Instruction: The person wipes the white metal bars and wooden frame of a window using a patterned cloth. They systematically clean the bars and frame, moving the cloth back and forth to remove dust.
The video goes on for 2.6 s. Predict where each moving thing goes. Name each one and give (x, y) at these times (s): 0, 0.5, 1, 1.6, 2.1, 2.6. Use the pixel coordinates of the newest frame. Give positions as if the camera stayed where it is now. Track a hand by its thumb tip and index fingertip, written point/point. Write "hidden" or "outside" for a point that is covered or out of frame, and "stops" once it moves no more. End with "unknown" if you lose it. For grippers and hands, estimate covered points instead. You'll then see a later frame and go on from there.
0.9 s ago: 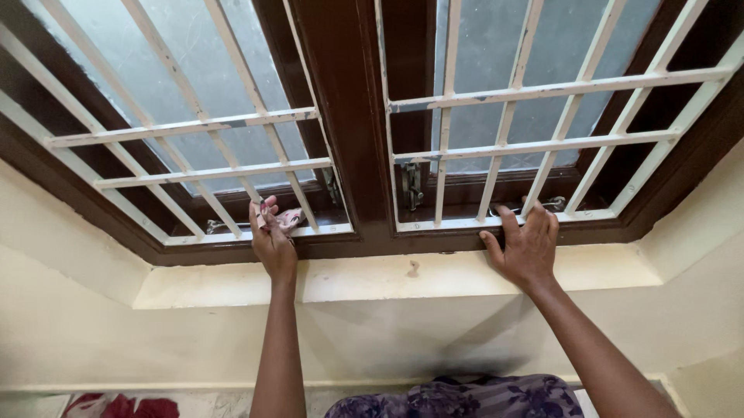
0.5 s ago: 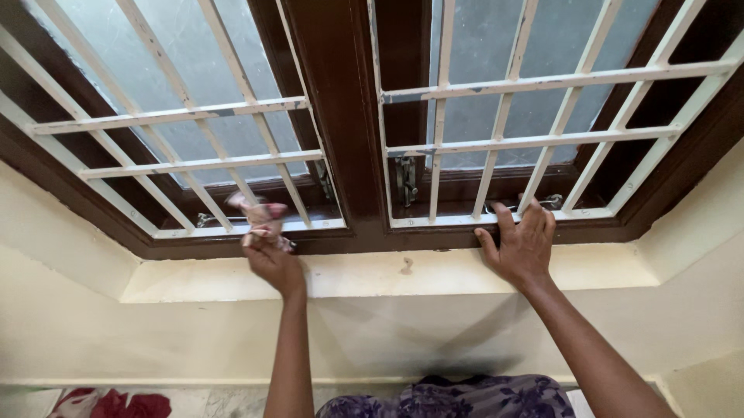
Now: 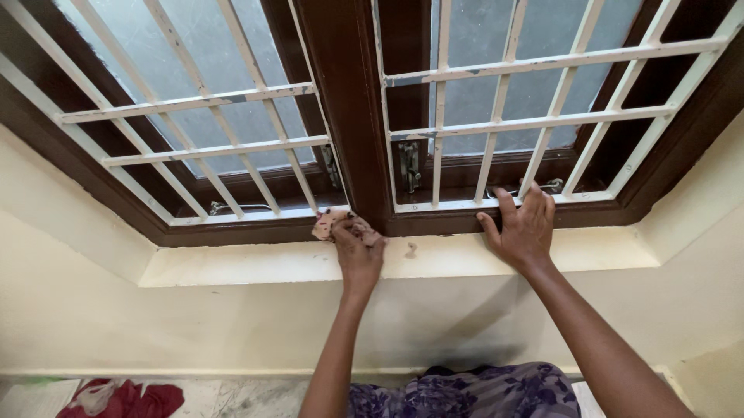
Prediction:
pink patterned cloth: (342, 225) (445, 224) (420, 230) (412, 222) (553, 217) (482, 225)
left hand: (376, 234)/(349, 223) (479, 233)/(454, 217) (407, 237)/(407, 220) (387, 233)/(367, 204) (381, 240)/(346, 199) (388, 239)/(347, 202)
right hand: (480, 214)/(497, 189) (483, 214)/(501, 187) (482, 216)/(501, 190) (409, 247)/(403, 234) (550, 224)/(557, 214) (470, 230)/(468, 209)

